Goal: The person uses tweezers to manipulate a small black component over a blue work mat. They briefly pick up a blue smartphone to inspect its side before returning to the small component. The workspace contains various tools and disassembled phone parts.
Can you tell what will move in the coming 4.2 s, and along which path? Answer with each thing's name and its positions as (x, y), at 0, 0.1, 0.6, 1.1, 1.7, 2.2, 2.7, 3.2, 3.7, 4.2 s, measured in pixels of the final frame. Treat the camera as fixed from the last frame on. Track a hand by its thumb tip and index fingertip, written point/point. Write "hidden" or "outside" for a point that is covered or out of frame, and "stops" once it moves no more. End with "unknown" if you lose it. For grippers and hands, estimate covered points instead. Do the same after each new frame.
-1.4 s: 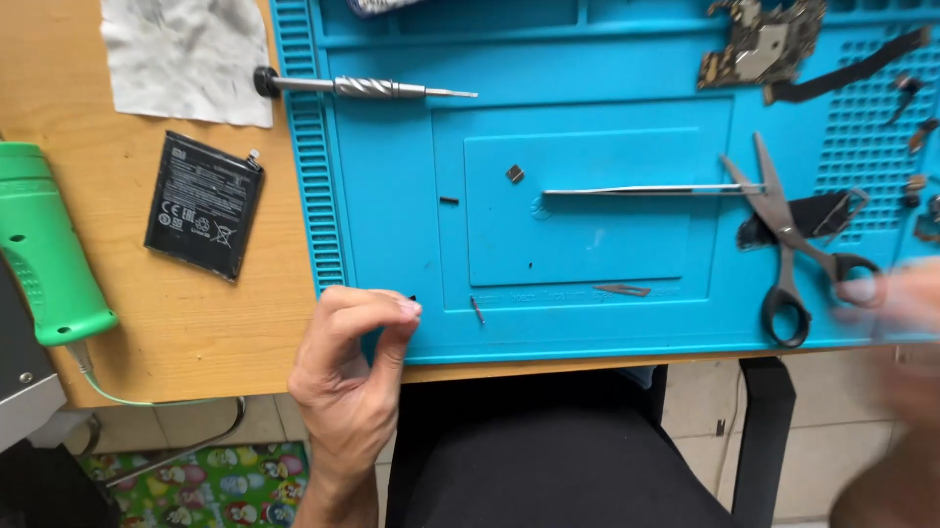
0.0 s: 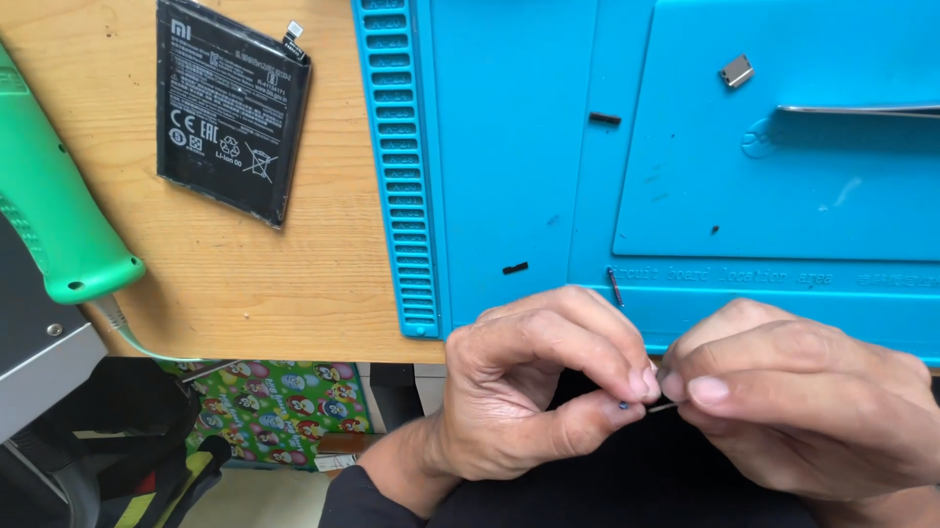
small black and blue component: (624, 405) (647, 402) (641, 381) (629, 399) (632, 395) (635, 386) (644, 394) (634, 397) (649, 406) hidden
thin metal blade: (665, 406) (681, 406) (713, 414) (675, 402) (659, 377) (668, 377) (663, 384) (665, 393) (677, 401) (697, 391)
left hand: (642, 409)/(641, 390) (647, 406)/(654, 385) (646, 387)/(639, 364) (628, 405)/(622, 380) (634, 410)/(632, 370) (646, 396)/(648, 362) (650, 407)/(653, 369) (637, 414)/(648, 371) (646, 424)/(658, 378) (654, 376)/(658, 354)
right hand: (692, 406)/(698, 392) (696, 401)/(711, 391) (740, 405)/(724, 379) (696, 406)/(706, 384) (685, 390)/(681, 369) (691, 390)/(689, 371) (691, 392)/(687, 373) (693, 408)/(688, 386) (706, 420)/(706, 395) (728, 412)/(734, 389)

